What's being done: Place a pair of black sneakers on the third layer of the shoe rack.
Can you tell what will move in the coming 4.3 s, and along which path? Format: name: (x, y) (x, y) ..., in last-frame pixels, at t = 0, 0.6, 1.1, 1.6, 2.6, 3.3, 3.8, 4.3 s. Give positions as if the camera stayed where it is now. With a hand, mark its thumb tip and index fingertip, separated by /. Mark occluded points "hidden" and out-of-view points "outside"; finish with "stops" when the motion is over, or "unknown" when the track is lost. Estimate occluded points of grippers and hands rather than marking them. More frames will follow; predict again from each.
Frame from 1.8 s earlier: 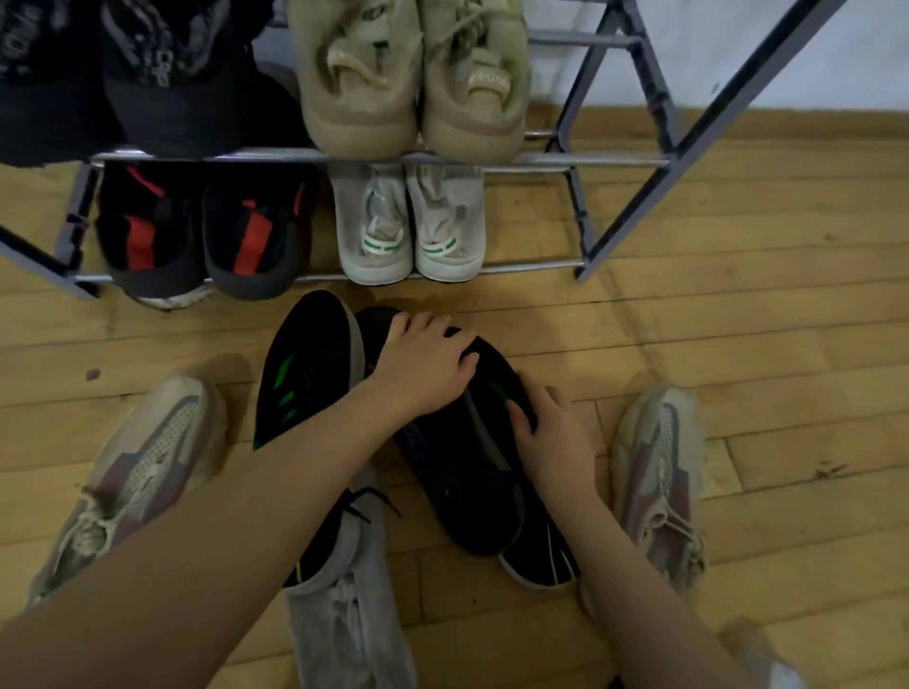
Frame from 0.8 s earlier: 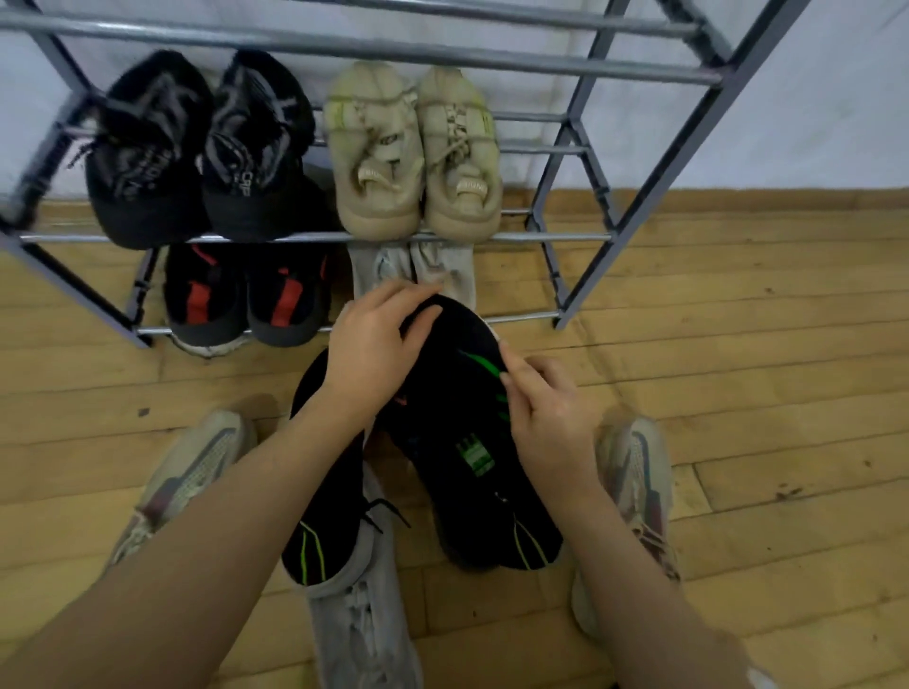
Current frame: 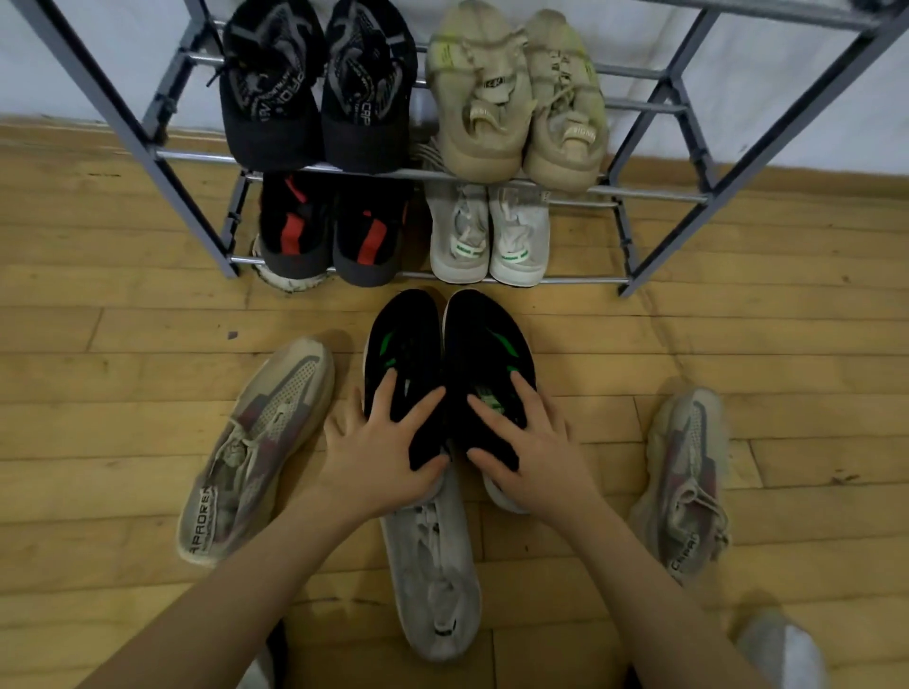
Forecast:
black sneaker with green stripes: (405, 395) (398, 398) (208, 369) hidden outside outside outside outside
black sneaker with green stripes: (490, 395) (492, 391) (375, 327) (239, 19) outside outside outside outside
left hand: (449, 451)/(441, 381) (437, 455)/(435, 399) (319, 417)/(303, 342) (84, 242)/(98, 92) outside outside outside outside
right hand: (472, 448)/(472, 394) (482, 452)/(476, 417) (382, 394)/(371, 346) (294, 168)/(265, 78) outside outside outside outside

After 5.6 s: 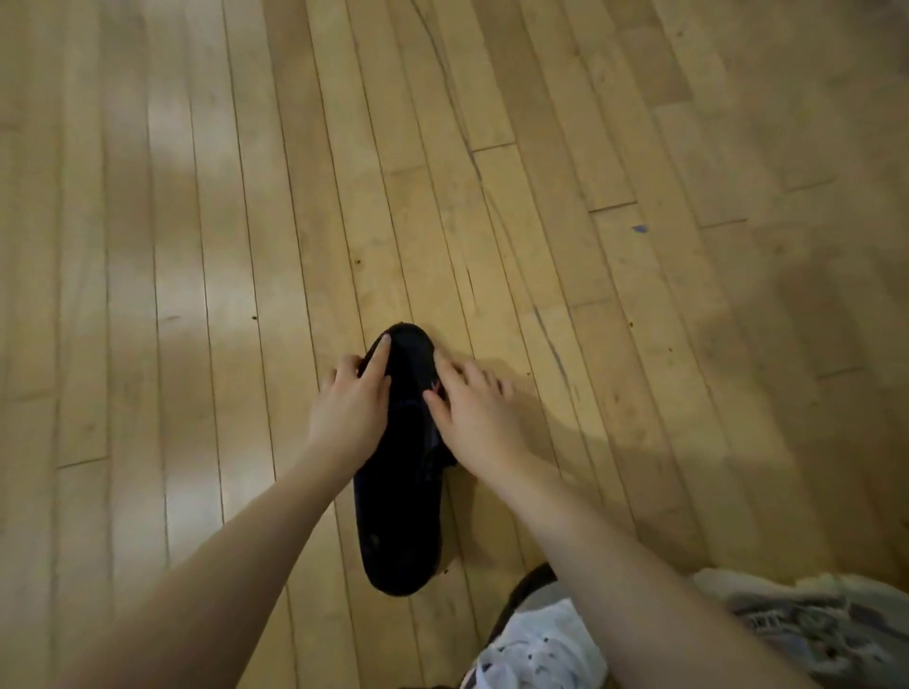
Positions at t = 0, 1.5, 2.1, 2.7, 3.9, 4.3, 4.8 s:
black sneaker with orange marks: (401, 457) outside outside outside hidden hidden hidden
left hand: (388, 376)/(382, 330) outside outside outside unknown
right hand: (426, 387)/(436, 343) outside outside outside unknown

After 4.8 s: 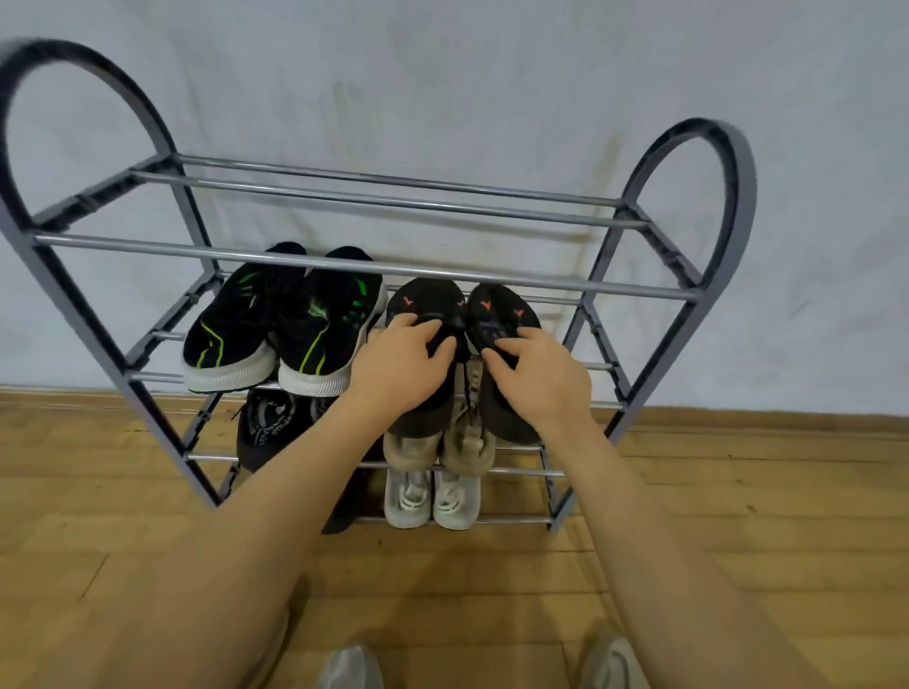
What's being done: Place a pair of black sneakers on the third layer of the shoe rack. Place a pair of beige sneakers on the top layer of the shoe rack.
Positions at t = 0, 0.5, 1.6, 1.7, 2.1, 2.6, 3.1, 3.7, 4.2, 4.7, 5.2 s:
black sneaker with orange marks: (504, 358) (507, 357) (496, 335) (496, 332) (493, 329) (496, 338) stops
black sneaker with orange marks: (423, 352) (423, 349) (422, 329) stops
beige sneaker with gray and pink panels: (263, 665) (263, 665) (263, 665) (263, 665) (263, 665) (263, 665) (263, 665) (263, 665) (263, 665) (263, 665) outside
beige sneaker with gray and pink panels: (614, 671) (614, 671) (614, 671) (614, 671) (614, 671) (614, 671) (614, 671) outside (475, 667) (438, 662) (411, 664)
left hand: (451, 339)/(440, 319) (443, 424)/(442, 356) (435, 390)/(431, 350) (433, 382)/(432, 341) (434, 388)/(429, 335) (471, 439)/(466, 394) (582, 641)/(583, 599) outside/(598, 646) (463, 625)/(456, 579) (409, 622)/(408, 581) (269, 665)/(251, 605)
right hand: (489, 346)/(492, 339) (487, 414)/(515, 351) (474, 379)/(479, 354) (472, 374)/(476, 350) (471, 379)/(469, 349) (518, 422)/(525, 384) (631, 653)/(636, 618) outside/(638, 682) (488, 629)/(499, 588) (435, 626)/(447, 592) (298, 619)/(300, 581)

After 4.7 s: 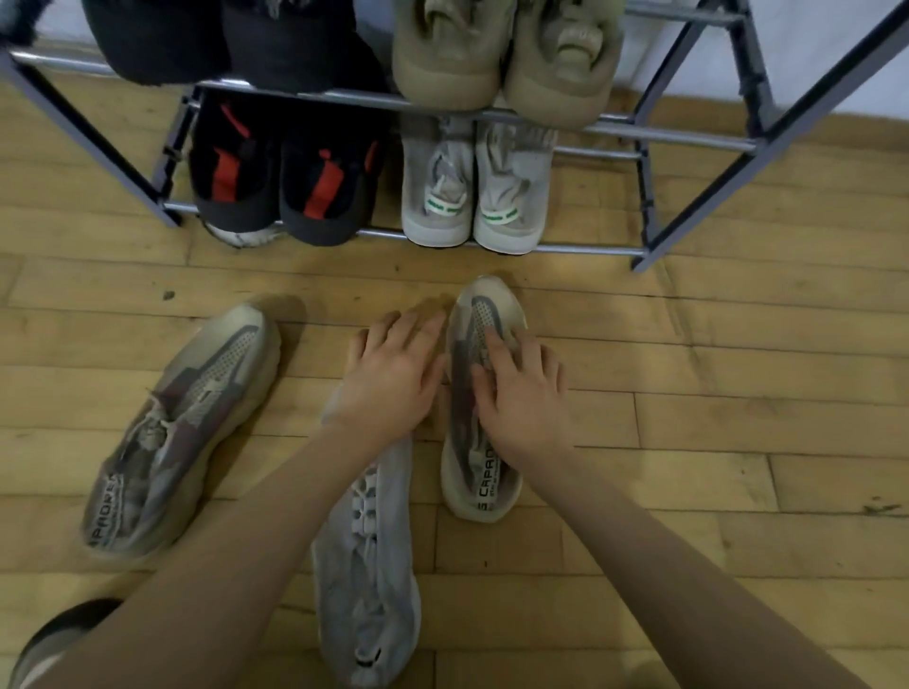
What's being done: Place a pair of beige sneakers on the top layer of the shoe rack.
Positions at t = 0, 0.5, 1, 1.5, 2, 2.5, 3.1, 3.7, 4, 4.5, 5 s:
beige sneaker with gray and pink panels: (182, 430) (130, 426) (175, 413) (299, 373) (372, 375) (380, 387) (367, 386) outside hidden hidden hidden
beige sneaker with gray and pink panels: (483, 401) (447, 399) (447, 399) (447, 399) (472, 404) (479, 402) (477, 395) outside hidden hidden hidden
left hand: (441, 356)/(439, 310) (252, 390)/(217, 321) (250, 402)/(216, 337) (366, 353)/(332, 283) (426, 386)/(389, 309) (413, 448)/(415, 388) (405, 446)/(399, 399) (9, 349)/outside unknown
right hand: (476, 363)/(491, 328) (285, 341)/(284, 299) (269, 356)/(271, 309) (381, 295)/(382, 250) (459, 385)/(459, 349) (441, 464)/(447, 408) (450, 483)/(456, 414) (128, 339)/(69, 239) unknown

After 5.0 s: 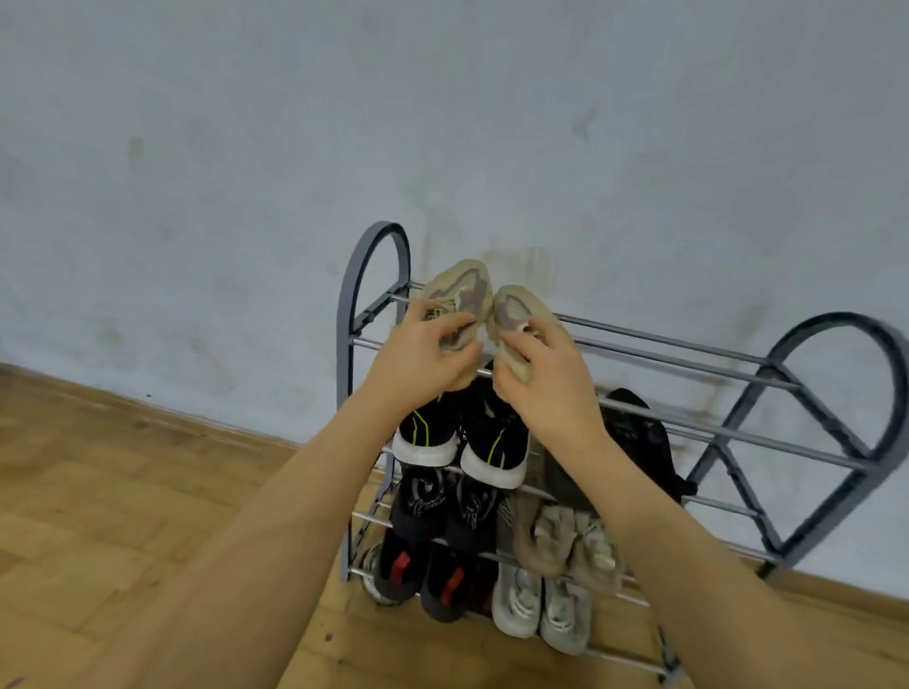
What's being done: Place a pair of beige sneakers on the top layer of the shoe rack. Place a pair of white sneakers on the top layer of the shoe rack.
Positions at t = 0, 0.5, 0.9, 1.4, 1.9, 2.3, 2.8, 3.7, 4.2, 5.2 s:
left hand: (482, 339)/(475, 314) (474, 355)/(477, 324) (473, 350)/(480, 319) (468, 352)/(476, 315) (489, 362)/(496, 316) (678, 521)/(684, 480) outside outside outside outside
right hand: (498, 361)/(501, 339) (502, 361)/(506, 330) (494, 346)/(504, 320) (492, 343)/(493, 322) (529, 370)/(541, 337) (730, 555)/(725, 534) outside outside outside outside

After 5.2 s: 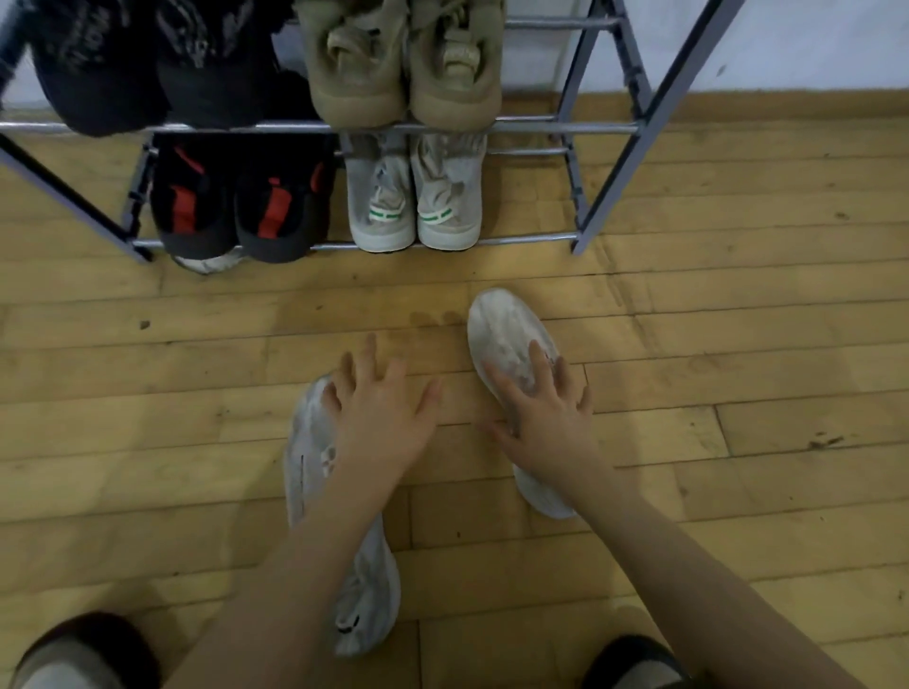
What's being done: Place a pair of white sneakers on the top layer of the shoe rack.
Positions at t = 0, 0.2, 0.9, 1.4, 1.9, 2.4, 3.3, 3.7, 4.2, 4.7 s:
white knit sneaker: (341, 514) (341, 515) (387, 403) (390, 400) (389, 392) (191, 349) hidden hidden hidden hidden
white knit sneaker: (528, 401) (523, 404) (493, 368) (497, 373) (495, 376) (246, 321) hidden hidden hidden hidden
left hand: (435, 380)/(401, 342) (405, 415)/(356, 369) (434, 344)/(407, 281) (448, 460)/(415, 384) (425, 460)/(416, 408) (282, 401)/(245, 356) unknown
right hand: (477, 419)/(489, 360) (494, 409)/(492, 362) (480, 376)/(481, 335) (478, 432)/(485, 377) (485, 436)/(479, 394) (322, 377)/(308, 329) unknown

